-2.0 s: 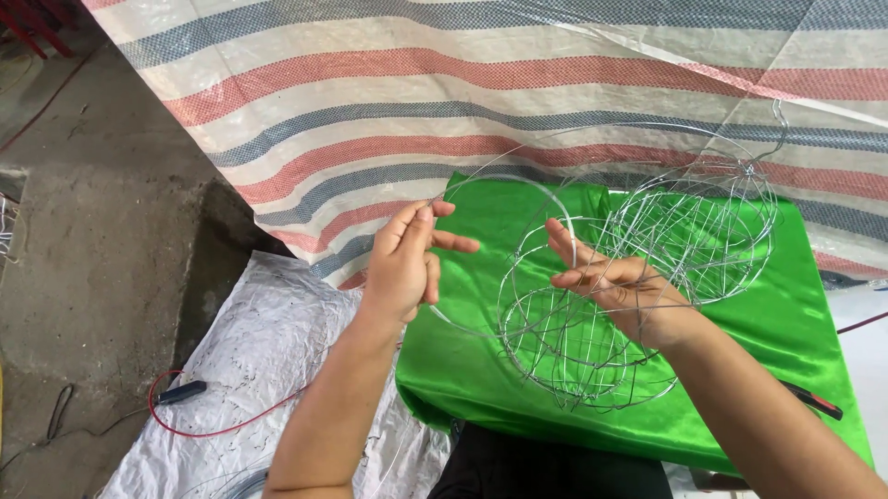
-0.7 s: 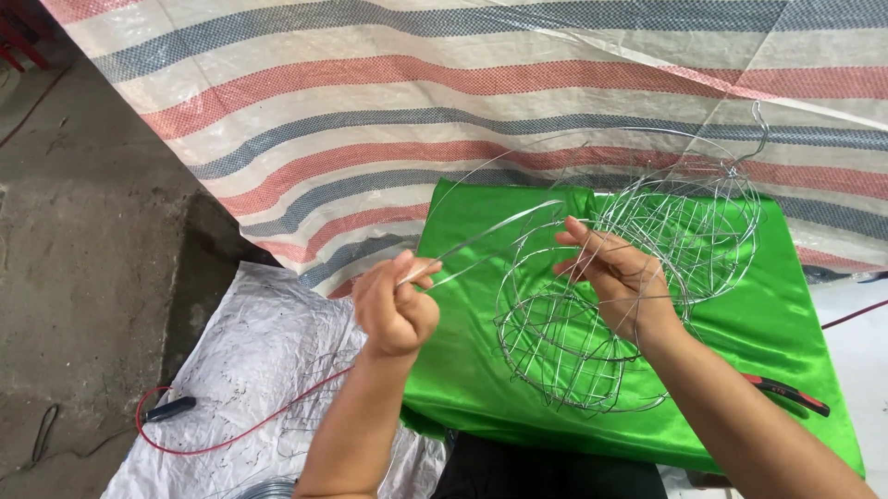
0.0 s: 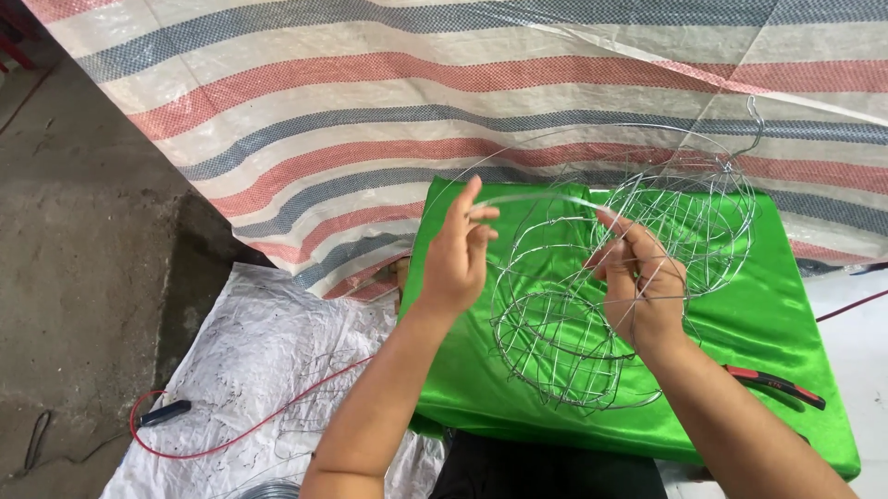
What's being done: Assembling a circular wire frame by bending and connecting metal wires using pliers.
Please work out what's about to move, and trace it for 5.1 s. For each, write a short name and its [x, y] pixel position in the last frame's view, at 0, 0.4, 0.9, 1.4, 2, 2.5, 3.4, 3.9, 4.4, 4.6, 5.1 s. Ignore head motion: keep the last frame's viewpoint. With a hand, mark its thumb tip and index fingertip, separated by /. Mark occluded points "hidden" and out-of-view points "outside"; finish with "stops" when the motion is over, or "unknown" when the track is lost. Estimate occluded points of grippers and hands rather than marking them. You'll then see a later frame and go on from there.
curved metal wire loop: [534, 229] [540, 221] [545, 239] [534, 249] [531, 244] [528, 248] [626, 468] [847, 282] [808, 200] [820, 212] [813, 349]
unfinished round wire cage frame: [580, 310] [583, 316] [583, 311] [583, 312] [581, 312] [584, 314] [603, 327] [603, 327] [608, 318] stops
left hand: [480, 229]/[476, 187] [550, 263]/[551, 242] [487, 224]/[497, 198] [497, 193]/[514, 184] [508, 181]/[522, 174] [516, 178]/[531, 173] [559, 429]/[587, 418] [509, 279]/[522, 265] [587, 317]/[596, 216] [583, 318]/[590, 215] [576, 277]/[612, 232]
right hand: [614, 242]/[604, 216] [618, 258]/[629, 201] [612, 259]/[626, 207] [616, 247]/[615, 216] [609, 248]/[608, 221] [601, 258]/[594, 218] outside/[731, 442] outside outside outside outside

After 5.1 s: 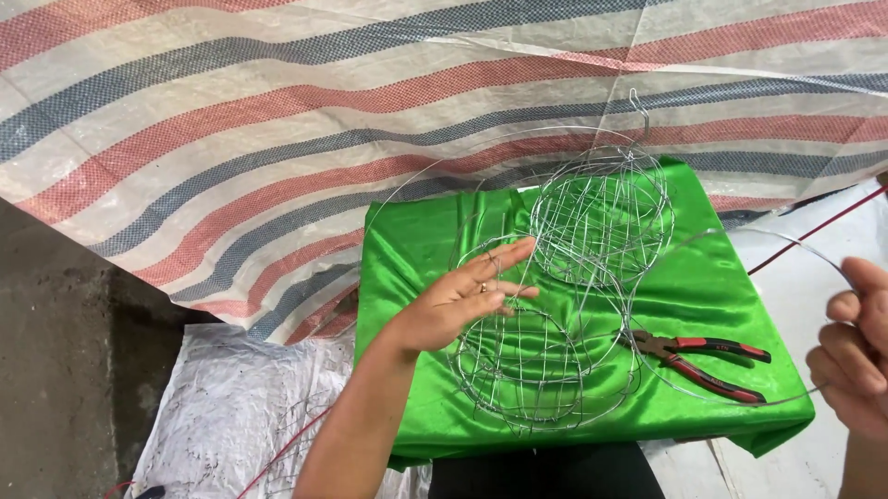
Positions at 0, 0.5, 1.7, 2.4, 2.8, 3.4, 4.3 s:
curved metal wire loop: [742, 316] [659, 294] [605, 266] [608, 291] [571, 286] [541, 275] [515, 257]
unfinished round wire cage frame: [541, 333] [546, 344] [546, 345] [544, 338] [539, 328] [535, 324] [517, 323]
left hand: [502, 298]/[529, 246] [521, 305]/[545, 274] [543, 316]/[554, 236] [522, 257]/[536, 214] [488, 255]/[498, 217] [460, 245]/[464, 200] [439, 239]/[472, 182]
right hand: [875, 302]/[847, 266] [810, 344]/[769, 317] [731, 286]/[695, 262] [591, 286]/[577, 208] [587, 235]/[587, 228] [621, 236]/[604, 246] [579, 279]/[574, 251]

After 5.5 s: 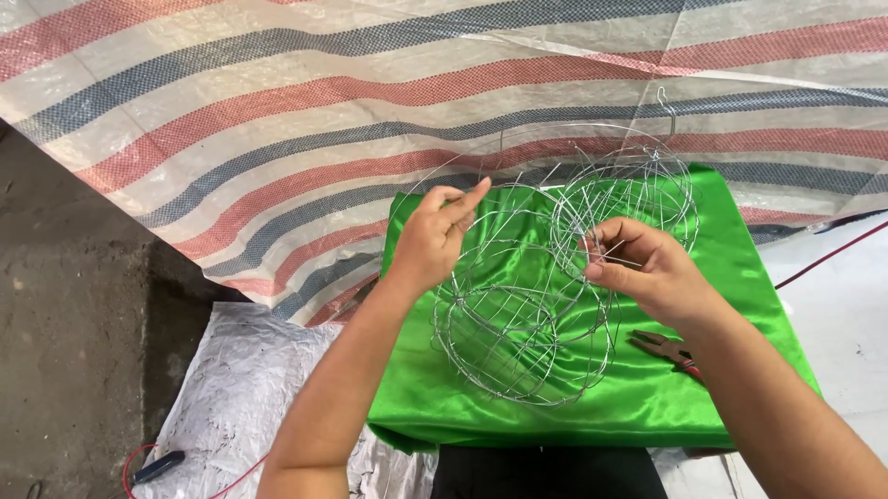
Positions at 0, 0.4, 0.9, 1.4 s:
curved metal wire loop: [516, 249] [517, 269] [521, 268] [526, 268]
left hand: [466, 215]/[486, 185] [556, 312]/[527, 297] [519, 296]/[545, 274] [515, 325]/[516, 309]
right hand: [585, 274]/[588, 252] [584, 274]/[575, 245] [593, 273]/[597, 198] [594, 263]/[590, 203]

